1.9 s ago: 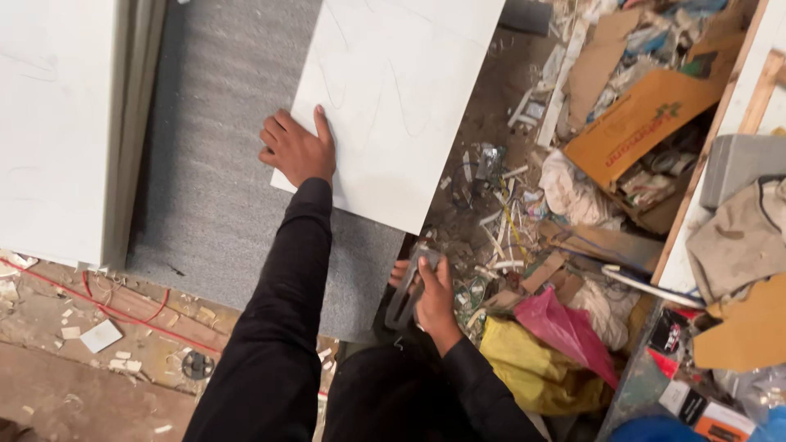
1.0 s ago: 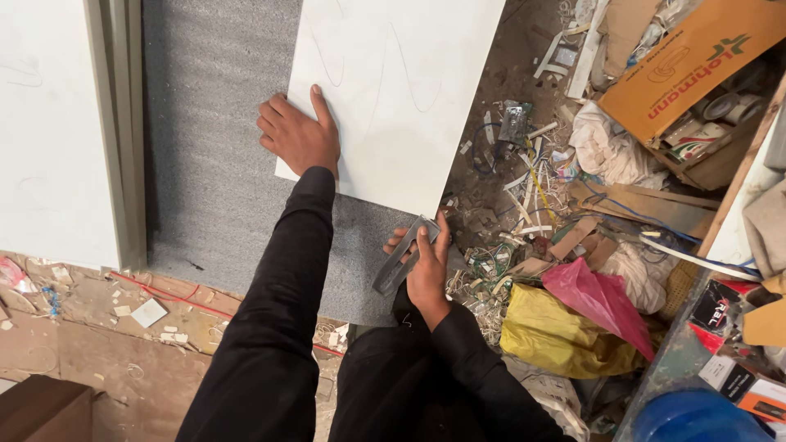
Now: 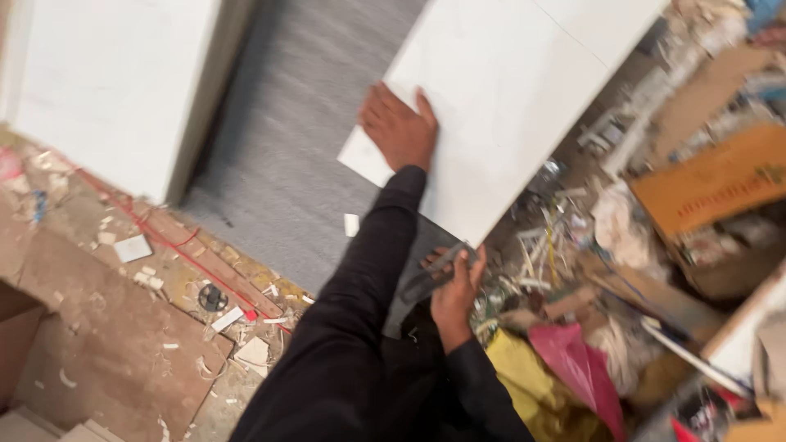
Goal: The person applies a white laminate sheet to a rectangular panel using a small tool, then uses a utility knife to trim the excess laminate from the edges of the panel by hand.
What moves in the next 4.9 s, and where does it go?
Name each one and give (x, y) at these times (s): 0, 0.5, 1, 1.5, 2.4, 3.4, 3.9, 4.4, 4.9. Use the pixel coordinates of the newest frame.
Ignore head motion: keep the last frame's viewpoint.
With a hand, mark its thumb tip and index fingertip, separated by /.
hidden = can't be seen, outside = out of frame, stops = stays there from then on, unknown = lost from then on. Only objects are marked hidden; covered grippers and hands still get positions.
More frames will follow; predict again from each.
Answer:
white laminated rectangular panel: (504, 86) (480, 102) (476, 115) (478, 120) (507, 108) (517, 99) (535, 61) (554, 18) outside
flat slotted metal trimming blade: (436, 274) (442, 266) (461, 273) (483, 257) (496, 244) (524, 223) (507, 211) (548, 158) (646, 59)
left hand: (416, 92)/(379, 83) (426, 88)/(375, 79) (433, 94)/(381, 83) (436, 93)/(385, 85) (461, 87)/(406, 70) (474, 81)/(424, 55) unknown
right hand: (465, 251)/(477, 237) (471, 241)/(475, 226) (473, 243)/(474, 234) (506, 241)/(508, 242) (528, 226)/(523, 233) (558, 204)/(555, 209) (535, 197)/(531, 201) (587, 139)/(579, 149) (703, 29)/(696, 34)

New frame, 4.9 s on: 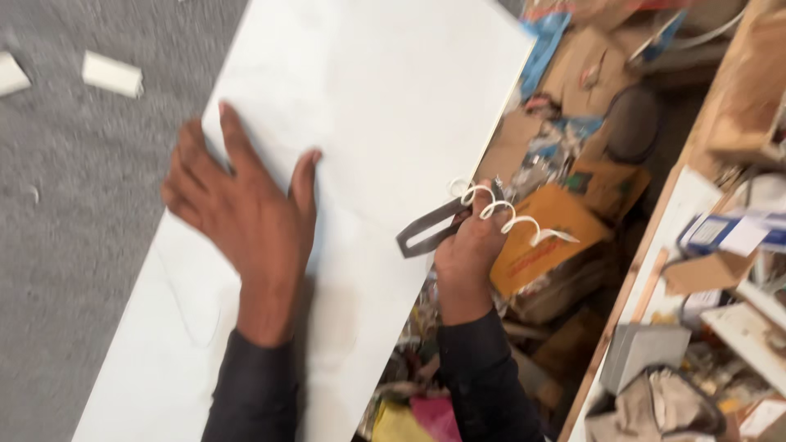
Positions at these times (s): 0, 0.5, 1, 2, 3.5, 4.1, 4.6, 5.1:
white laminated rectangular panel: (338, 209) (322, 165) (313, 170) (273, 229) (310, 276) (285, 256) (286, 227) (281, 261)
flat slotted metal trimming blade: (447, 221) (489, 63) (474, 55) (448, 200) hidden hidden (494, 18) hidden
left hand: (317, 150)/(217, 112) (304, 136)/(212, 102) (296, 137)/(203, 103) (241, 155)/(148, 140) (258, 410)/(190, 405) (264, 407)/(206, 395) (264, 394)/(207, 379) (254, 410)/(196, 399)
right hand: (488, 185)/(483, 188) (524, 23)/(520, 15) (509, 7)/(506, 0) (460, 146)/(460, 158) (354, 416)/(357, 406) (454, 115)/(463, 83) (479, 10)/outside outside

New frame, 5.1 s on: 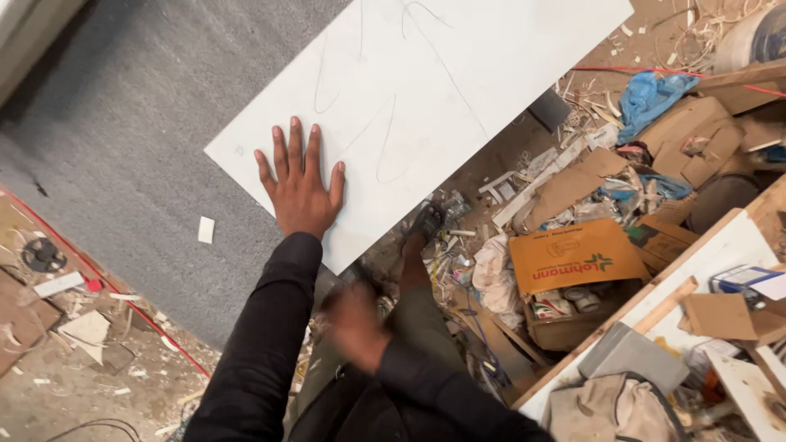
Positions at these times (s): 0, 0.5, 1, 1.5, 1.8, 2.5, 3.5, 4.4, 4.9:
white laminated rectangular panel: (424, 74) (406, 84) (438, 69) (421, 99) (403, 132) (389, 145) (437, 84) (409, 120) (459, 128)
flat slotted metal trimming blade: hidden hidden hidden hidden hidden hidden (597, 96) (716, 12) (616, 31)
left hand: (338, 165)/(315, 130) (325, 176)/(301, 142) (341, 169)/(317, 131) (344, 160)/(319, 122) (341, 164)/(316, 128) (338, 164)/(312, 129) (348, 168)/(328, 135) (372, 180)/(343, 158) (543, 138)/(508, 140)
right hand: (348, 312)/(345, 306) (535, 113)/(534, 125) (636, 7)/(648, 20) (445, 188)/(453, 180) (299, 354)/(300, 330) (295, 351)/(289, 336) (573, 80)/(572, 68) outside (607, 17)/(581, 29)

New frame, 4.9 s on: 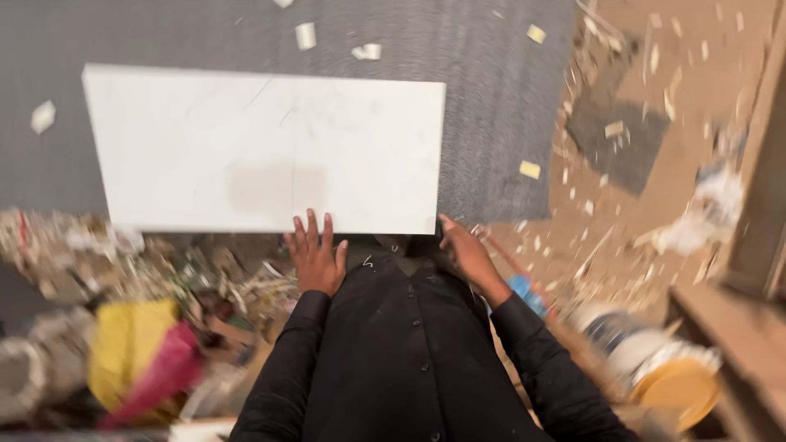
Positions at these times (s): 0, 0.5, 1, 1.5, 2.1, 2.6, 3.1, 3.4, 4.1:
white laminated rectangular panel: (270, 153) (213, 149) (213, 149) (213, 149) (213, 149) (213, 149) (213, 149) outside (391, 13)
flat slotted metal trimming blade: (447, 243) (408, 215) (375, 186) (311, 113) (230, 46) (153, 14) outside (329, 38) (573, 130)
left hand: (342, 240)/(323, 212) (347, 280)/(324, 268) (309, 250)/(293, 245) (269, 201)/(257, 199) (236, 178)/(226, 179) (220, 174)/(215, 178) (160, 87)/(165, 87) (200, 79)/(209, 81) (249, 70)/(260, 69)
right hand: (450, 229)/(441, 218) (407, 232)/(391, 207) (373, 199)/(361, 173) (309, 125)/(298, 98) (229, 59)/(214, 30) (154, 29)/(142, 0) outside outside/(317, 8) (560, 116)/(559, 127)

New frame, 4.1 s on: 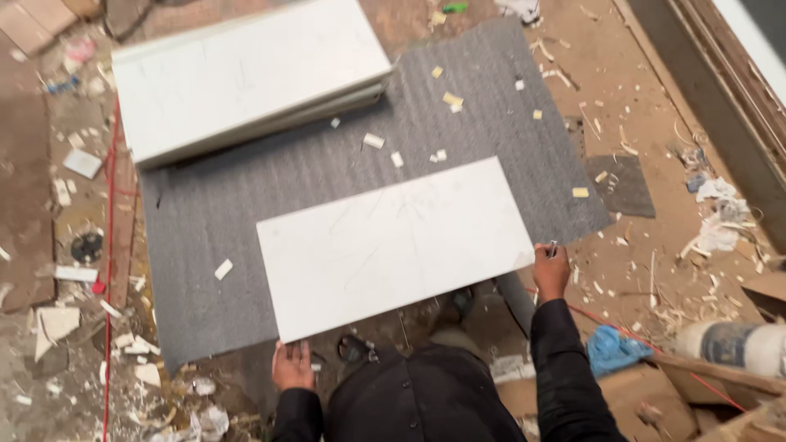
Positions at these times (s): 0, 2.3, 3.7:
white laminated rectangular panel: (395, 246) (477, 103) (457, 111)
green utility knife: (454, 7) (454, 7) (409, 12)
left hand: (276, 343)/(280, 336) (388, 69)/(384, 79) (436, 147)/(414, 144)
right hand: (536, 248)/(539, 254) (511, 165)/(520, 163) (414, 46)/(408, 43)

